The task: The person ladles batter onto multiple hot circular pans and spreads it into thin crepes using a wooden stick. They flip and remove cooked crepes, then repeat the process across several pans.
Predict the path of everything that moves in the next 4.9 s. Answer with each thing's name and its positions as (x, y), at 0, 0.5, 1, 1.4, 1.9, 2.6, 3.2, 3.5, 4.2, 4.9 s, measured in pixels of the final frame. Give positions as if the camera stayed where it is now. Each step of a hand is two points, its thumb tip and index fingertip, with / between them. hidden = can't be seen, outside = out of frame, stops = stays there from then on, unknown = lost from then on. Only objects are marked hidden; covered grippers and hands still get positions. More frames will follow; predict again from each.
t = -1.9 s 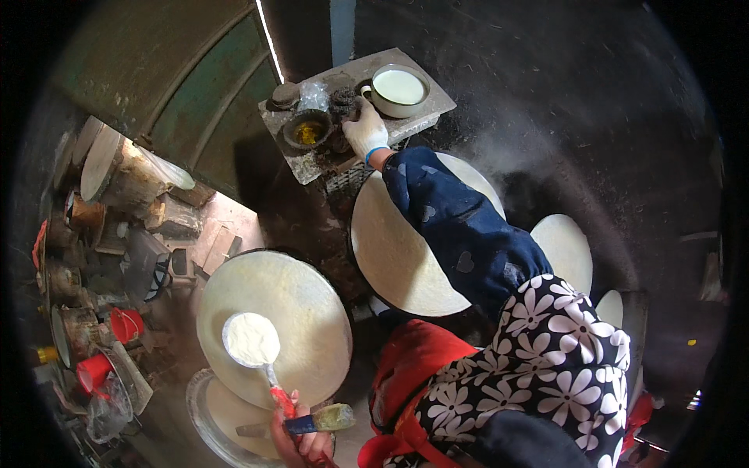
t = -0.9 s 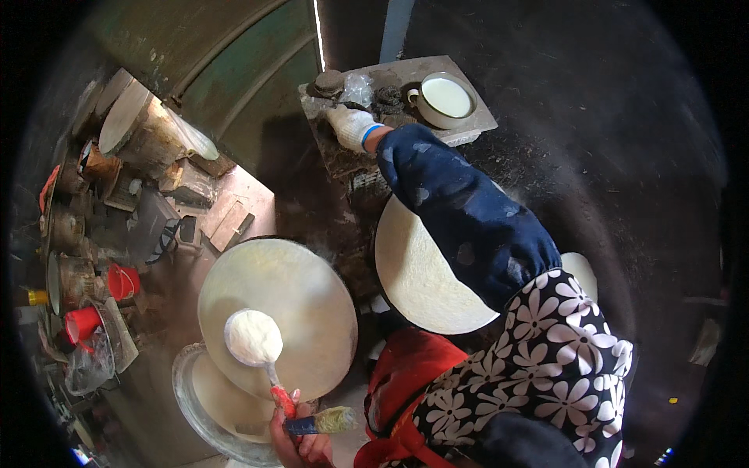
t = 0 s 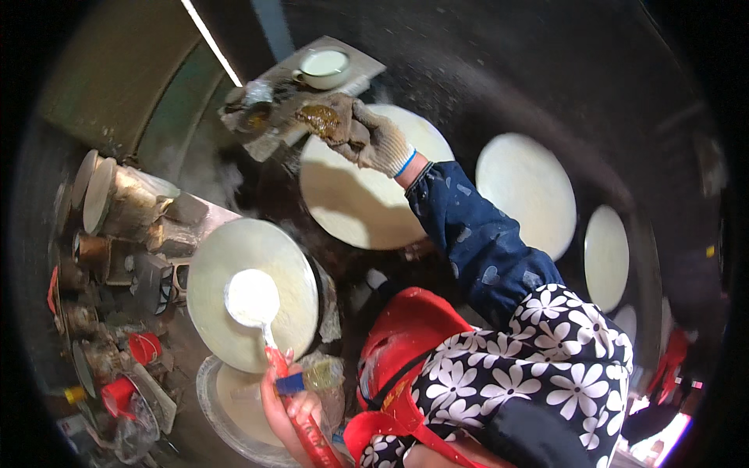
metal ladle with red handle: (274, 351) (299, 279) (323, 239) (320, 225) (346, 210) (386, 188) (319, 222) (281, 244) (307, 239) (335, 205)
wooden spreader stick with blue-taped handle: (288, 384) (299, 299) (308, 258) (289, 241) (313, 221) (352, 188) (285, 253) (259, 281) (283, 283) (299, 231)
brown oily rag: (328, 118) (421, 225) (479, 292) (507, 315) (554, 378) (461, 329) (535, 236) (557, 200) (494, 317) (497, 306)
left hand: (259, 367)/(282, 347) (278, 279)/(302, 272) (299, 235)/(328, 241) (288, 213)/(324, 225) unknown
right hand: (353, 102)/(327, 104) (438, 218)/(418, 213) (482, 299)/(474, 290) (498, 329)/(502, 329) (547, 387)/(546, 388) (471, 330)/(463, 326) (542, 276)/(545, 277) (554, 208)/(555, 200) (502, 335)/(503, 332) (499, 298)/(499, 289)

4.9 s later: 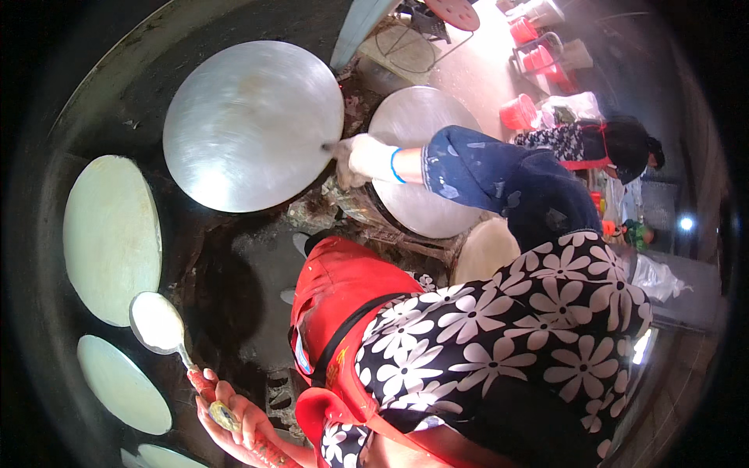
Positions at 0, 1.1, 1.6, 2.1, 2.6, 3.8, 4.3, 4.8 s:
metal ladle with red handle: (195, 373) (194, 375) (207, 382) (261, 417) (335, 440) (378, 393) (363, 325) (345, 322)
wooden spreader stick with blue-taped handle: (222, 414) (197, 412) (224, 411) (292, 427) (367, 431) (366, 413) (313, 353) (311, 361)
brown oily rag: (343, 161) (484, 172) (362, 149) (196, 177) (124, 378) hidden hidden hidden
left hand: (188, 403)/(195, 369) (187, 400)/(199, 373) (204, 406)/(208, 377) (270, 434)/(261, 406) (365, 445)/(341, 434) (381, 401)/(370, 394) (361, 341)/(354, 325) (340, 334)/(342, 320)
right hand: (334, 158)/(324, 151) (480, 185)/(479, 181) (355, 155)/(370, 151) (201, 178)/(179, 176) (133, 376)/(128, 383) (355, 399)/(359, 422) (298, 325)/(288, 336) (296, 345)/(287, 340)

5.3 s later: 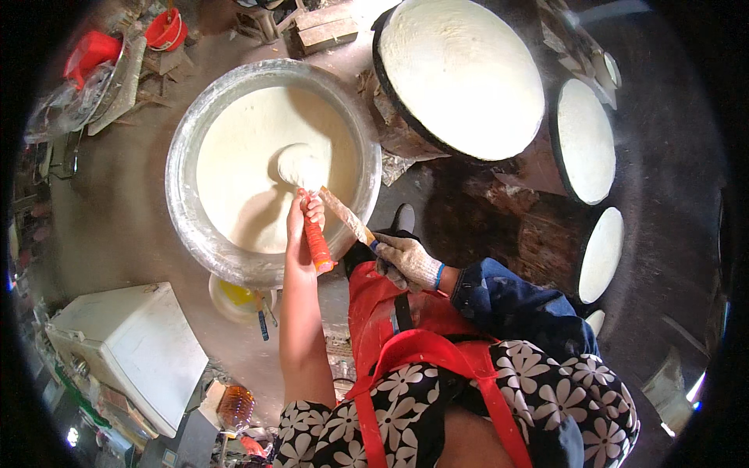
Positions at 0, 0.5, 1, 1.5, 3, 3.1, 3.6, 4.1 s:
metal ladle with red handle: (308, 205) (201, 199) (45, 223) (311, 127) (522, 410) (515, 420) (479, 404) (480, 393)
wooden spreader stick with blue-taped handle: (349, 219) (311, 198) (164, 86) (479, 184) (423, 388) (432, 398) (435, 401) (451, 395)
left hand: (300, 190)/(309, 195) (182, 195)/(212, 171) (26, 223)/(59, 179) (283, 134)/(361, 141) (528, 410)/(517, 416) (516, 422)/(512, 426) (477, 410)/(476, 404) (481, 387)/(486, 396)
right hand: (378, 246)/(368, 238) (385, 246)/(355, 208) (404, 198)/(367, 87) (487, 278)/(514, 244) (364, 400)/(387, 399) (374, 395)/(393, 404) (424, 375)/(420, 392) (446, 371)/(441, 386)

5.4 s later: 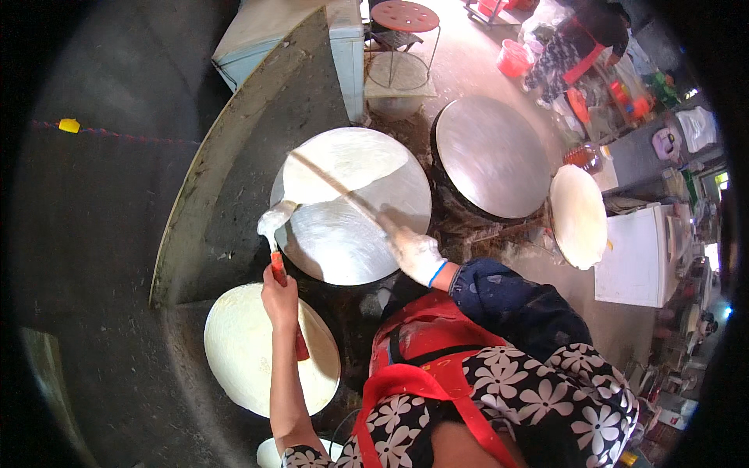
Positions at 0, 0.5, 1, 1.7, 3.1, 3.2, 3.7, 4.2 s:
metal ladle with red handle: (277, 260) (271, 228) (287, 281) (324, 317) (301, 346) (307, 345) (318, 342) (324, 331)
wooden spreader stick with blue-taped handle: (346, 194) (334, 211) (331, 222) (317, 176) (360, 213) (360, 226) (374, 214) (385, 205)
left hand: (286, 277)/(272, 264) (281, 238)/(266, 230) (295, 292)/(275, 277) (340, 330)/(322, 320) (314, 352)/(314, 341) (318, 352)/(319, 340) (325, 347)/(329, 335) (330, 340)/(336, 330)
right hand: (391, 242)/(385, 212) (397, 250)/(382, 223) (395, 241)/(374, 225) (375, 196)/(353, 183) (393, 266)/(392, 240) (385, 276)/(383, 249) (417, 261)/(412, 237) (427, 242)/(419, 218)

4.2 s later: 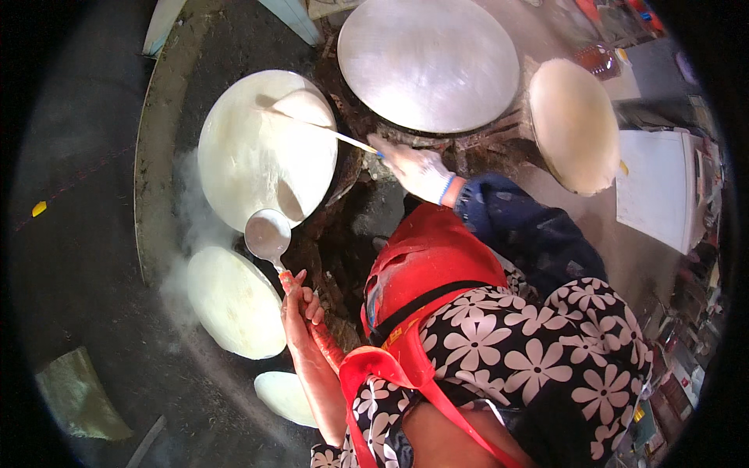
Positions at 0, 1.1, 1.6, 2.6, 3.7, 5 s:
metal ladle with red handle: (287, 278) (254, 207) (275, 220) (204, 224) (424, 43) (313, 76)
wooden spreader stick with blue-taped handle: (331, 132) (284, 141) (286, 167) (296, 107) (489, 62) (409, 52)
left hand: (291, 288)/(301, 274) (251, 198)/(259, 202) (269, 218)/(279, 214) (190, 226)/(215, 200) (435, 36)/(432, 39) (319, 89)/(309, 68)
right hand: (388, 164)/(373, 139) (338, 179)/(319, 154) (337, 219)/(330, 190) (336, 155)/(324, 128) (482, 134)/(504, 110) (437, 113)/(444, 86)

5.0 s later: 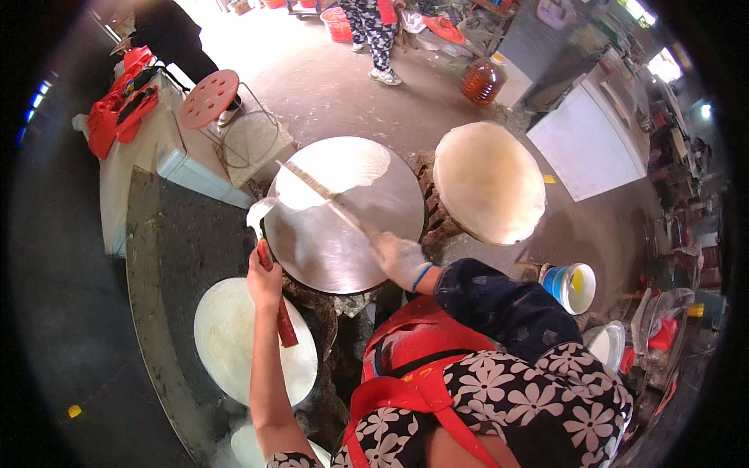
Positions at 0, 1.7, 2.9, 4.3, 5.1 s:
metal ladle with red handle: (264, 252) (336, 323) (307, 366) (331, 335) (348, 315)
wooden spreader stick with blue-taped handle: (331, 201) (327, 206) (394, 253) (391, 244) (365, 214)
left hand: (274, 262)/(258, 244) (354, 337)/(334, 320) (318, 369)/(316, 355) (331, 338)/(339, 327) (349, 323)/(354, 312)
right hand: (375, 246)/(371, 219) (386, 214)/(361, 204) (418, 286)/(415, 260) (452, 255)/(437, 234) (400, 259)/(393, 227)

